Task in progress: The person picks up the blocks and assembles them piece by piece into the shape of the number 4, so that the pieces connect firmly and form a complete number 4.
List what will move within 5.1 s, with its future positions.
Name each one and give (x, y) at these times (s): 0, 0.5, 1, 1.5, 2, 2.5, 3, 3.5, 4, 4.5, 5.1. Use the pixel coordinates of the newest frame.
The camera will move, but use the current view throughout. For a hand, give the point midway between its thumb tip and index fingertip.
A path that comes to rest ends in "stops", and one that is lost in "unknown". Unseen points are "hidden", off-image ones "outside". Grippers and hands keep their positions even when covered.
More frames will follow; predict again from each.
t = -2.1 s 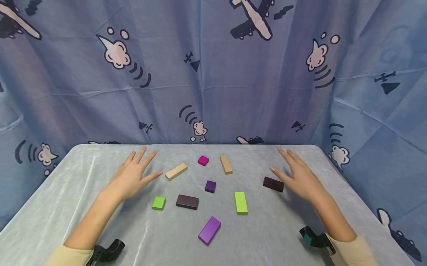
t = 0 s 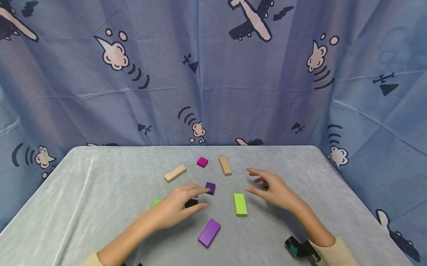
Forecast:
bright purple rectangular block: (209, 233) (209, 233) (209, 233) (209, 233) (209, 233) (209, 233) (210, 231) (215, 229) (218, 229) (218, 226) (220, 225)
lime green rectangular block: (240, 205) (240, 205) (240, 205) (240, 204) (240, 204) (239, 203) (238, 203) (233, 203) (230, 203) (227, 201) (226, 200)
left hand: (216, 197) (220, 209) (219, 217) (217, 226) (215, 231) (214, 232) (216, 230) (221, 229) (224, 229) (225, 226) (225, 225)
right hand: (254, 178) (251, 190) (248, 199) (249, 202) (250, 203) (249, 203) (248, 203) (244, 203) (241, 203) (237, 201) (237, 200)

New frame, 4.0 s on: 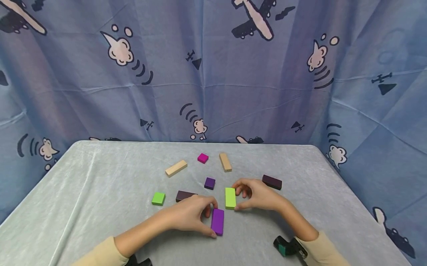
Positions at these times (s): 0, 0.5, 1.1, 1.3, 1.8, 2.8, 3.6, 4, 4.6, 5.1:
lime green rectangular block: (230, 198) (227, 196) (226, 195) (225, 194) (224, 194) stops
right hand: (241, 198) (237, 196) (236, 195) (235, 195) stops

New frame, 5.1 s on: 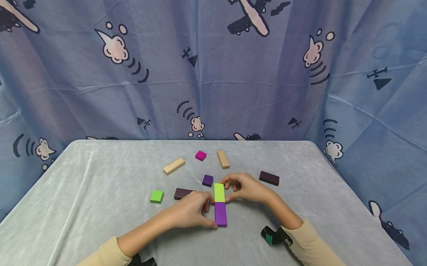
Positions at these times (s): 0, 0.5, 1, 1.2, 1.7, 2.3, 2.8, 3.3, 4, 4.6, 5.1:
left hand: (223, 215) (222, 216) (223, 216) (224, 214) (225, 211) (221, 195) (218, 181) (215, 173) (214, 175) (213, 179) (213, 179)
right hand: (230, 192) (230, 192) (229, 192) (229, 192) (229, 192) (230, 192) (230, 193) (229, 199) stops

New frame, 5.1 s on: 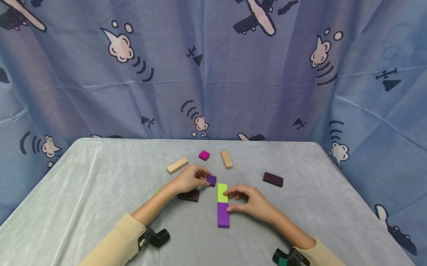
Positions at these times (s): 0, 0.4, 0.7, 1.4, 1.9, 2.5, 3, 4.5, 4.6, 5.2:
left hand: (217, 179) (217, 179) (218, 179) (220, 178) (222, 178) (222, 178) (222, 178) (225, 176) stops

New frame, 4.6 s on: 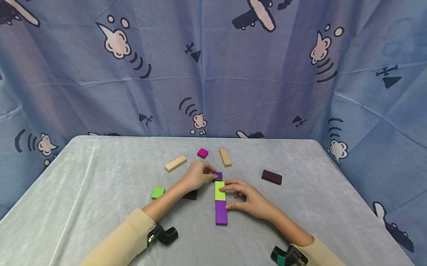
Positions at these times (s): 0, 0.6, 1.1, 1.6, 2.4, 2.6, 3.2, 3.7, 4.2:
left hand: (224, 174) (225, 174) (225, 174) (226, 175) (225, 175) (227, 175) (226, 175) (226, 177) (224, 183)

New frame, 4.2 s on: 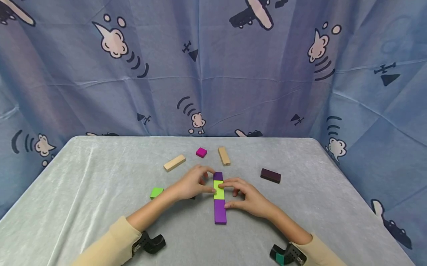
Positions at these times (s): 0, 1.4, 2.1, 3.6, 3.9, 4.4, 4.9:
left hand: (223, 182) (224, 201) (221, 208) (222, 205) (225, 199) stops
right hand: (229, 196) (230, 194) (231, 196) (233, 191) (238, 185) (253, 172) (266, 162)

